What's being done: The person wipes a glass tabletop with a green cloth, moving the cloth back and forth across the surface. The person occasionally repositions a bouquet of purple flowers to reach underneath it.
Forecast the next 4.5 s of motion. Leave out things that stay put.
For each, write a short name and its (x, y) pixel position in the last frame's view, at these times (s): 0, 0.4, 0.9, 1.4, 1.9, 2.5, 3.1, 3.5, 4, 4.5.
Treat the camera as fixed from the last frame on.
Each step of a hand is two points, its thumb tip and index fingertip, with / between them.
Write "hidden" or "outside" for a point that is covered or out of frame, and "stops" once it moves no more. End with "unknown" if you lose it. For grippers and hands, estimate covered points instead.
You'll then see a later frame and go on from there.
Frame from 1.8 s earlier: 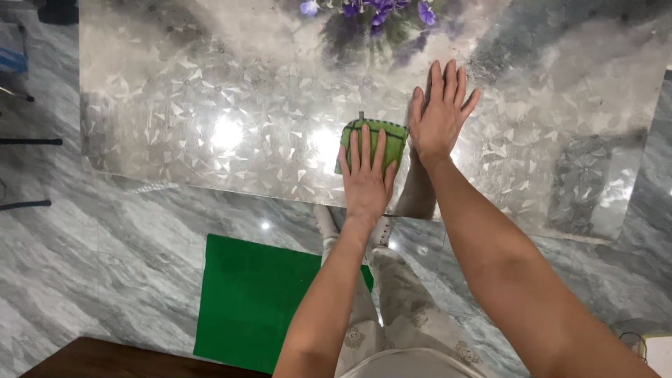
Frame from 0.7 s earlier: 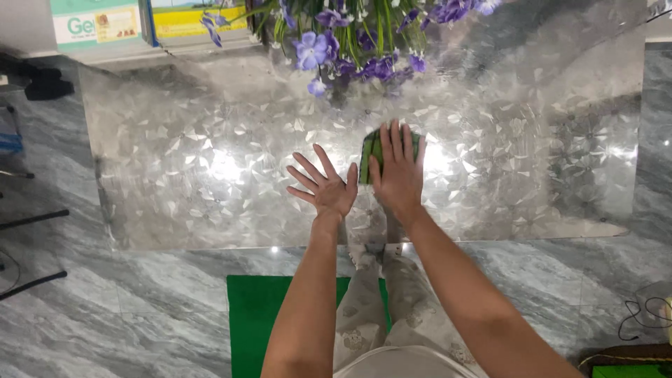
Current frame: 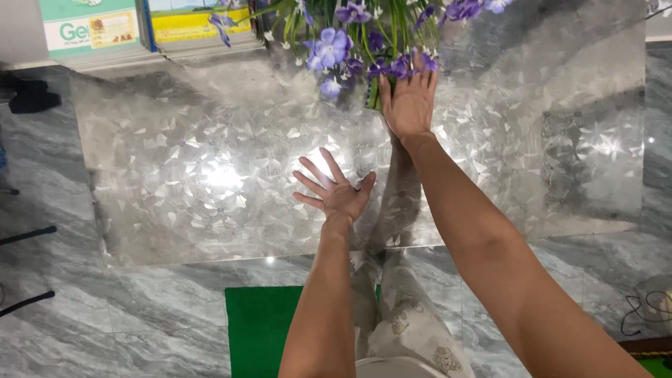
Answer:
green cleaning cloth: (397, 86) (411, 130) (435, 212) (433, 145) (429, 72) (435, 78) (464, 185) (473, 207) (473, 112) (472, 38)
left hand: (376, 173)/(320, 150) (374, 170)/(321, 149) (367, 161)/(323, 148) (367, 160)/(325, 147) (365, 158)/(323, 145) (365, 158)/(323, 147) (367, 159)/(327, 148) (382, 160)/(361, 142) (412, 149)/(391, 128) (412, 144)/(391, 123)
right hand: (381, 76)/(393, 64) (393, 131)/(397, 102) (415, 216)/(421, 189) (406, 150)/(423, 118) (401, 77)/(415, 69) (408, 86)/(420, 55) (436, 192)/(452, 160) (445, 210)/(461, 182) (444, 115)/(464, 83) (443, 38)/(461, 7)

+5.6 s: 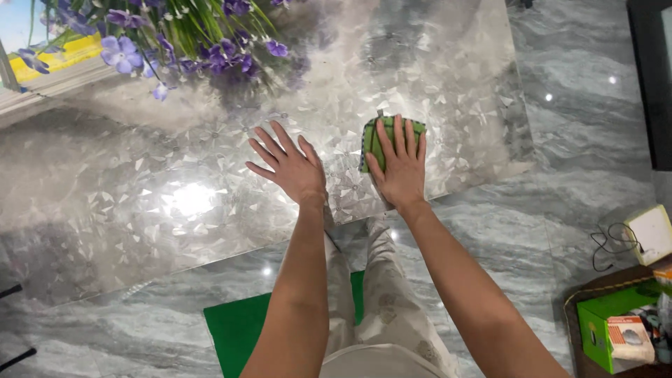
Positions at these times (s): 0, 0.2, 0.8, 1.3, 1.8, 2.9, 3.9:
green cleaning cloth: (392, 145) (403, 167) (394, 109) (375, 28) outside (437, 150) (434, 16)
left hand: (301, 137)/(273, 122) (301, 137)/(273, 121) (302, 136)/(274, 119) (300, 134)/(272, 119) (298, 133)/(271, 118) (299, 138)/(272, 122) (422, 75)/(398, 59)
right hand: (366, 154)/(377, 120) (378, 176)/(389, 144) (367, 117)/(379, 83) (348, 38)/(359, 3) (339, 6)/outside (409, 159)/(421, 127) (408, 26)/outside

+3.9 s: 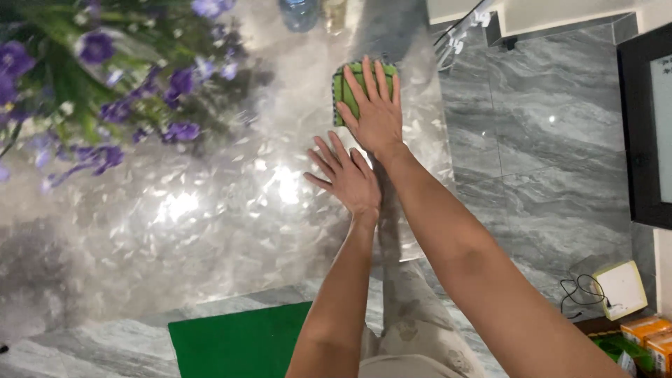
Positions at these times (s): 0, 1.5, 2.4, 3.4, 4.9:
green cleaning cloth: (365, 94) (432, 74) (455, 214) (426, 70) (432, 104)
right hand: (339, 103)/(346, 67) (429, 73)/(440, 50) (454, 214)/(459, 192) (428, 67)/(437, 49) (433, 105)/(445, 85)

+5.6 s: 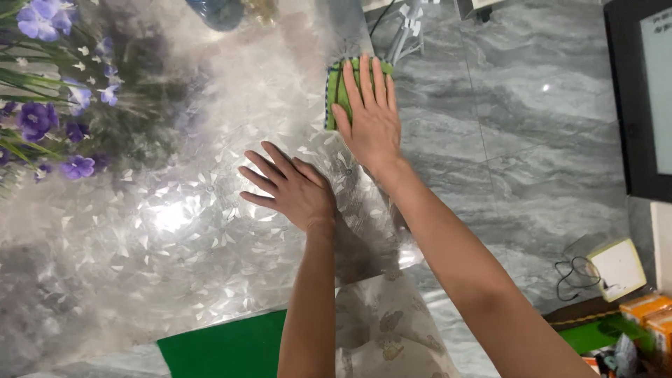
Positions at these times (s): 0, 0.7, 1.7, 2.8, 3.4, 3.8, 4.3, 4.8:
green cleaning cloth: (357, 94) outside outside outside outside (322, 5) outside outside
right hand: (335, 103)/(347, 63) (297, 11)/outside outside outside outside (296, 20)/outside outside outside

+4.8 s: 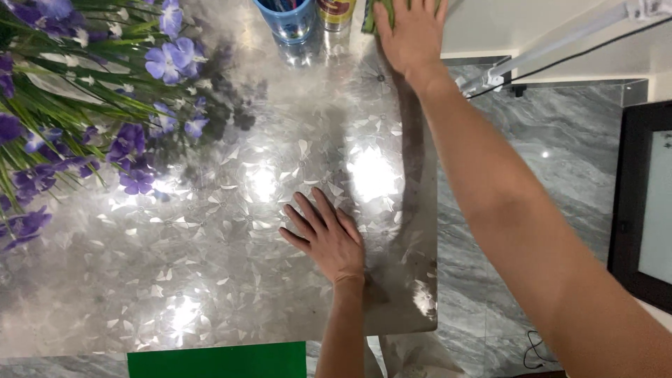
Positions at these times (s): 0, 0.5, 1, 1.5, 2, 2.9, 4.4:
green cleaning cloth: (395, 11) (406, 84) (403, 7) (394, 8) (383, 69) (327, 92) (264, 86)
right hand: (378, 10)/outside (378, 92)/(392, 54) (378, 8)/outside outside (351, 72)/(374, 38) (300, 111)/(301, 68) (228, 104)/(236, 62)

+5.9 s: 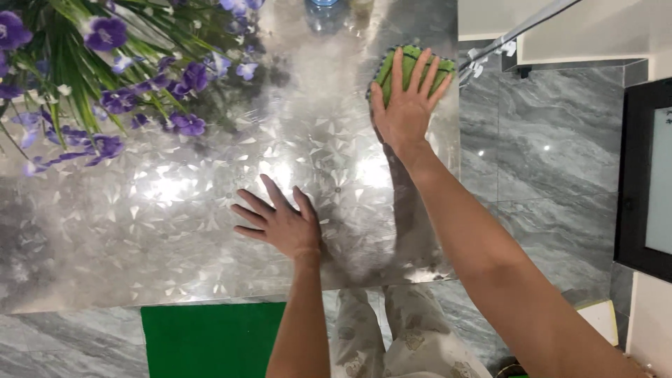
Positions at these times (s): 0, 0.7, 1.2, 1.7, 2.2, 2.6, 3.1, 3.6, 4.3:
green cleaning cloth: (408, 81) (291, 110) (397, 95) (430, 94) (375, 109) (318, 122) (380, 131) (441, 128) (350, 141)
right hand: (374, 82)/(400, 49) (260, 133)/(262, 93) (364, 108)/(378, 67) (399, 98)/(424, 67) (343, 111)/(370, 81) (282, 138)/(297, 98) (349, 153)/(356, 112) (414, 137)/(435, 104) (317, 154)/(332, 118)

